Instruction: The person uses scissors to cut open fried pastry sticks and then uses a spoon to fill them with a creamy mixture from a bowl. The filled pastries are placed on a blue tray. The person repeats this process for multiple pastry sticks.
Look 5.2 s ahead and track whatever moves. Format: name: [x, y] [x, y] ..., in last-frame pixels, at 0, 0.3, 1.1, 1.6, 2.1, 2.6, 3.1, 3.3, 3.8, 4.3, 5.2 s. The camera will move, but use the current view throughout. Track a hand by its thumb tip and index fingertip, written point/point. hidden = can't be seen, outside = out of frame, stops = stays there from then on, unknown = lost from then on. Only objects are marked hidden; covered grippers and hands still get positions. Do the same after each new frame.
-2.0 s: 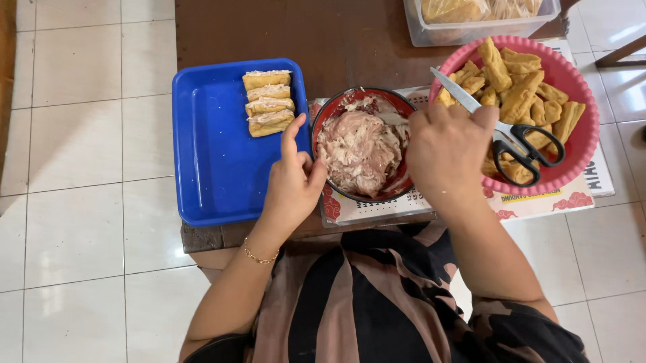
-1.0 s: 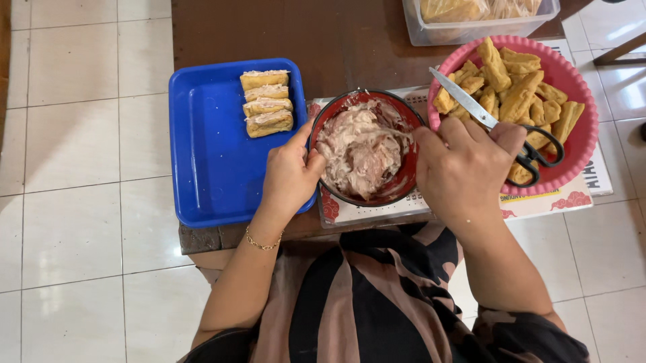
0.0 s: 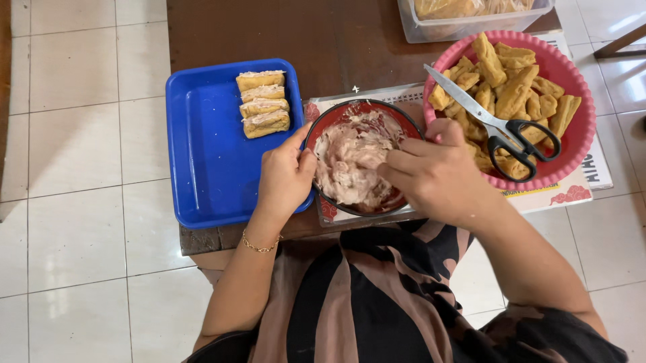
metal spoon: hidden hidden hidden [401, 163] [402, 143] [394, 185] [398, 170] [400, 164] [395, 135] [392, 151] [388, 179]
left hand: [307, 156]/[313, 125] [313, 161]/[318, 125] [316, 160]/[319, 126] [307, 159]/[311, 122] [304, 161]/[296, 114] [307, 157]/[311, 124] stops
right hand: [387, 168]/[394, 178] [440, 117]/[431, 140] [387, 115]/[390, 122] [417, 158]/[407, 170] [425, 138]/[422, 142] [403, 185]/[404, 176] [402, 129]/[405, 142] [466, 141]/[466, 179] [419, 138]/[418, 145] [380, 145]/[376, 153] [423, 172]/[421, 186]

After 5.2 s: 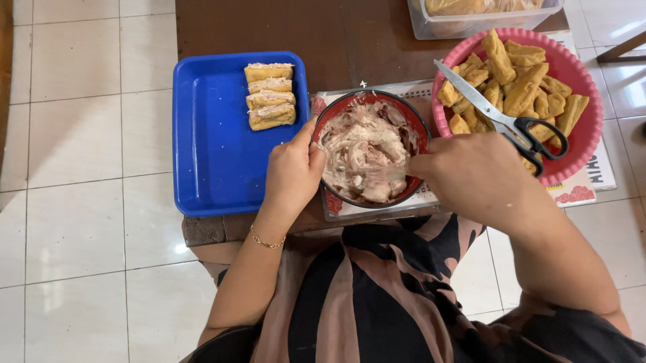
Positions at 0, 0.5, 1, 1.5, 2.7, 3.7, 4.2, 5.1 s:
left hand: [315, 148]/[319, 117] [313, 144]/[319, 117] [317, 148]/[321, 117] [313, 147]/[310, 104] [313, 149]/[317, 115] stops
right hand: [432, 165]/[429, 179] [370, 136]/[375, 150] [371, 153]/[382, 161] [420, 182]/[421, 185] [443, 190]/[443, 192] [400, 128]/[398, 138] [390, 150]/[385, 150] [436, 179]/[434, 184]

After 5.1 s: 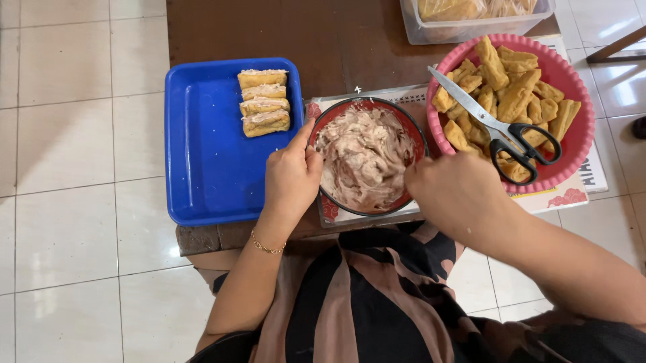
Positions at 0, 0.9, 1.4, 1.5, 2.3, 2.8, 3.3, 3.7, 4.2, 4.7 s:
right hand: [433, 184]/[430, 188] [399, 122]/[392, 126] [428, 198]/[402, 184] [402, 172]/[397, 170] [432, 158]/[432, 171] [407, 190]/[394, 187] [399, 128]/[394, 135] [413, 194]/[412, 196] [400, 178]/[395, 183] [366, 168]/[363, 170]

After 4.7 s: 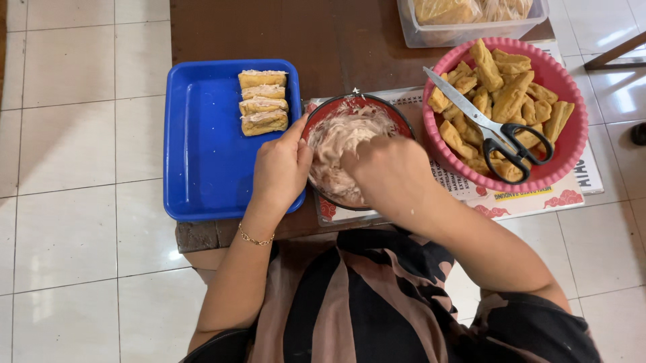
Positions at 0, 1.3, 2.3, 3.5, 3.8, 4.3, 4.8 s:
right hand: [363, 168]/[360, 170] [397, 192]/[392, 194] [377, 157]/[376, 159] [378, 162]/[377, 160] [422, 211]/[420, 211] [428, 182]/[427, 179] [412, 153]/[412, 157]

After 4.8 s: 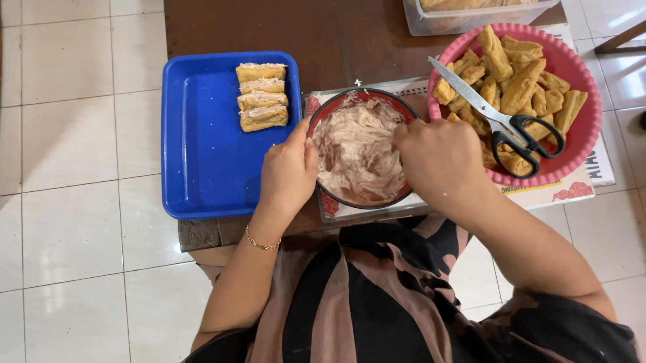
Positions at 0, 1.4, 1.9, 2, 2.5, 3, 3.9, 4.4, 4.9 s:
black-handled scissors: [499, 119] [499, 119] [499, 119] [499, 119] [499, 119] [500, 119] [521, 67] [521, 62] [451, 91]
metal spoon: hidden [376, 149] [387, 132] [407, 132] [399, 144] [399, 169] stops
red and black bowl of creamy filling: [365, 148] [369, 150] [367, 150] [369, 150] [365, 145] [363, 135] stops
fried pastry stick: [522, 85] [522, 85] [522, 85] [522, 85] [522, 85] [522, 85] hidden hidden [440, 107]
left hand: [309, 145]/[313, 117] [309, 140]/[315, 113] [311, 141]/[316, 111] [311, 139]/[314, 109] [307, 141]/[304, 94] [302, 138]/[303, 100] [301, 146]/[285, 113] [309, 177]/[289, 130] [303, 178]/[291, 131]
right hand: [416, 147]/[416, 151] [379, 138]/[380, 130] [399, 131]/[409, 135] [428, 104]/[460, 143] [424, 154]/[420, 150] [527, 148]/[536, 123] [517, 105]/[556, 71] [518, 102]/[550, 68] [449, 126]/[478, 97]

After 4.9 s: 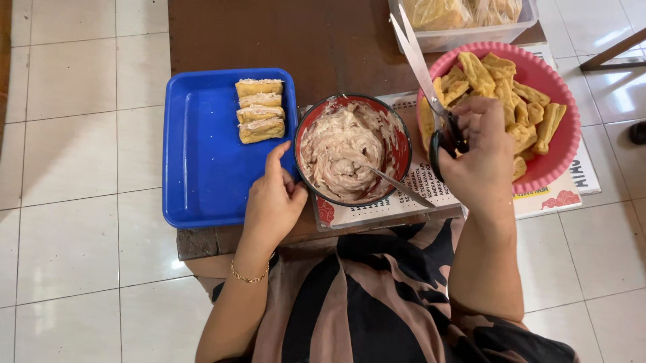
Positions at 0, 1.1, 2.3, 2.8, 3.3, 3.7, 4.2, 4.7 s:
black-handled scissors: [437, 106] [418, 135] [363, 217] [366, 218] [361, 220] [362, 221] [362, 222] [495, 100]
fried pastry stick: [427, 121] [414, 152] [299, 149] [303, 154] [311, 165] [322, 169] [318, 164] [311, 160]
left hand: [300, 189]/[288, 144] [302, 174]/[241, 140] [289, 154]/[290, 132] [299, 160]/[299, 142] [309, 172]/[309, 157] [320, 175]/[310, 132] [313, 166]/[302, 128] [309, 162]/[294, 123]
right hand: [436, 138]/[462, 111] [422, 165]/[446, 143] [396, 270]/[386, 241] [395, 263]/[387, 236] [373, 265]/[377, 238] [367, 262]/[376, 232] [359, 260]/[379, 236] [499, 126]/[510, 107]

